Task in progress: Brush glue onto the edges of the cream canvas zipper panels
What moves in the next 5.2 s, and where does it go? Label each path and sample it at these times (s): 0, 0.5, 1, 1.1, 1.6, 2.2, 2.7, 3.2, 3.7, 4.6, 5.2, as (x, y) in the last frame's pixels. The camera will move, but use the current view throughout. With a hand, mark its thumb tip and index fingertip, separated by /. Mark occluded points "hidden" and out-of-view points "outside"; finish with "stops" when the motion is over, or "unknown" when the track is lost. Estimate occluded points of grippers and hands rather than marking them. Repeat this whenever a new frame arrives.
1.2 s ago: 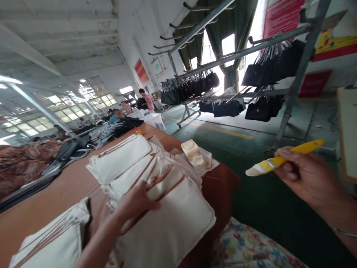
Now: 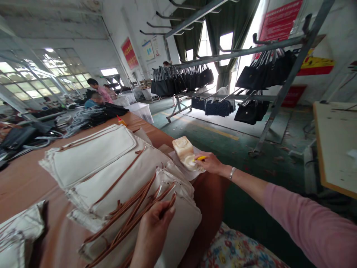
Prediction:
yellow-handled glue brush: (199, 159) (206, 170) (204, 181) (208, 171) (211, 174) (273, 126) (218, 182) (192, 191) (189, 192) (198, 225) (207, 194)
cream canvas zipper panel: (173, 232) (179, 234) (187, 250) (188, 253) (194, 261) hidden outside outside outside outside hidden
left hand: (176, 208)/(176, 207) (179, 205)/(181, 198) (188, 221)/(191, 220) (191, 224)/(193, 227) (198, 232)/(198, 235) (60, 154)/(132, 213) (157, 230)/(150, 229) (167, 232)/(168, 234) (178, 244)/(177, 240) (184, 256)/(182, 251) unknown
right hand: (197, 162)/(195, 163) (203, 165)/(203, 169) (202, 174)/(203, 178) (204, 170)/(205, 175) (205, 174)/(208, 180) (276, 116)/(280, 122) (217, 174)/(219, 177) (189, 186)/(192, 189) (183, 188)/(185, 194) (191, 231)/(200, 235) unknown

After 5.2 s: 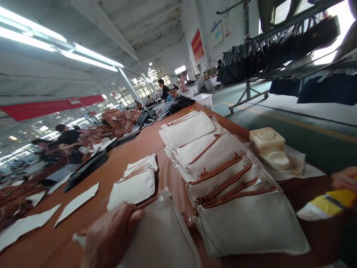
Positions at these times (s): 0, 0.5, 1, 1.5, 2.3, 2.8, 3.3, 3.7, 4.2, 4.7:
yellow-handled glue brush: (348, 189) outside (307, 145) (307, 160) (340, 166) outside hidden outside (308, 152) (314, 146)
cream canvas zipper panel: (148, 238) (220, 155) stops
cream canvas zipper panel: (254, 227) (254, 227) (271, 216) (280, 213) (291, 226) (291, 231) outside (255, 211) (257, 211) (270, 211)
left hand: (137, 212)/(134, 214) (233, 188)/(232, 187) (271, 193)/(269, 197) (283, 185)/(278, 182) (298, 203)/(291, 194) (309, 213)/(305, 212) outside (238, 177)/(230, 183) (257, 178)/(253, 176) (281, 186)/(276, 187)

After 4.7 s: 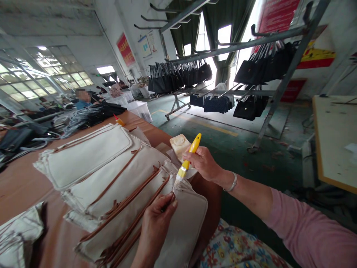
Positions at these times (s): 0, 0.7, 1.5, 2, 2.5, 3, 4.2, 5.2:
yellow-handled glue brush: (188, 160) (190, 165) (197, 159) (200, 157) (190, 155) (198, 158) (196, 185) (229, 162)
cream canvas zipper panel: (178, 227) (189, 243) hidden outside stops
cream canvas zipper panel: hidden hidden (174, 232) (174, 232) (177, 221) (175, 227) (180, 247) (168, 240)
left hand: (178, 201)/(178, 201) (186, 209)/(187, 209) outside (151, 212)/(152, 213) (169, 199)/(171, 203) (174, 201)/(175, 204) (188, 227)/(188, 230) (136, 206)/(135, 216)
right hand: (182, 157)/(185, 164) (183, 169)/(190, 174) unknown

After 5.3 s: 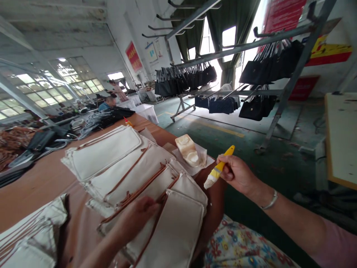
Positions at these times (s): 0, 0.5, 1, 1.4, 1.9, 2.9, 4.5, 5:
yellow-handled glue brush: (220, 166) (195, 169) (207, 167) (199, 173) (191, 172) (192, 180) hidden hidden
cream canvas zipper panel: (176, 227) (179, 228) (176, 238) (182, 228) (183, 231) (180, 239) outside outside
left hand: (158, 204)/(154, 212) (169, 203)/(165, 200) (177, 225)/(175, 225) (176, 196)/(170, 196) (183, 201)/(185, 200) (190, 210)/(192, 210) outside unknown
right hand: (219, 159)/(221, 164) (193, 163)/(195, 167) (206, 161)/(208, 164) (197, 166)/(199, 170) (187, 169)/(189, 174) (183, 179)/(191, 184) unknown

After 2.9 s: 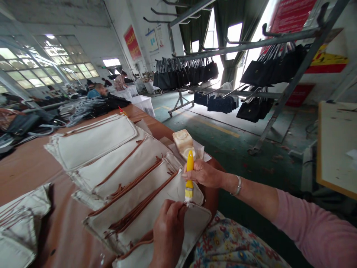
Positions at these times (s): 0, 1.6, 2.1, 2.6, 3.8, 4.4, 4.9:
yellow-handled glue brush: (190, 176) hidden hidden (193, 154) (195, 152) (208, 148) (205, 163)
cream canvas zipper panel: (173, 237) outside outside (24, 204) hidden hidden hidden
cream canvas zipper panel: hidden hidden hidden (160, 211) (182, 204) (183, 205) (187, 207)
left hand: (185, 207)/(186, 207) outside unknown

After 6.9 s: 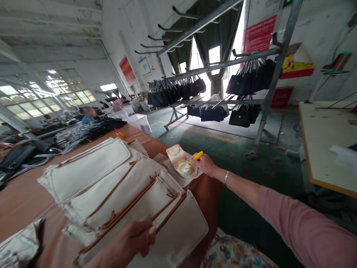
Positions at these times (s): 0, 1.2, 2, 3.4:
yellow-handled glue brush: (195, 159) (190, 172) (201, 167) (197, 184)
cream canvas zipper panel: (173, 231) (179, 234) (184, 232) (173, 256)
left hand: (156, 226)/(151, 248) (172, 230)/(176, 227) (180, 200)/(178, 204) (186, 223)/(182, 219)
right hand: (191, 160)/(190, 162) (188, 176)/(186, 176) (200, 163)/(201, 166) (194, 178)/(197, 182)

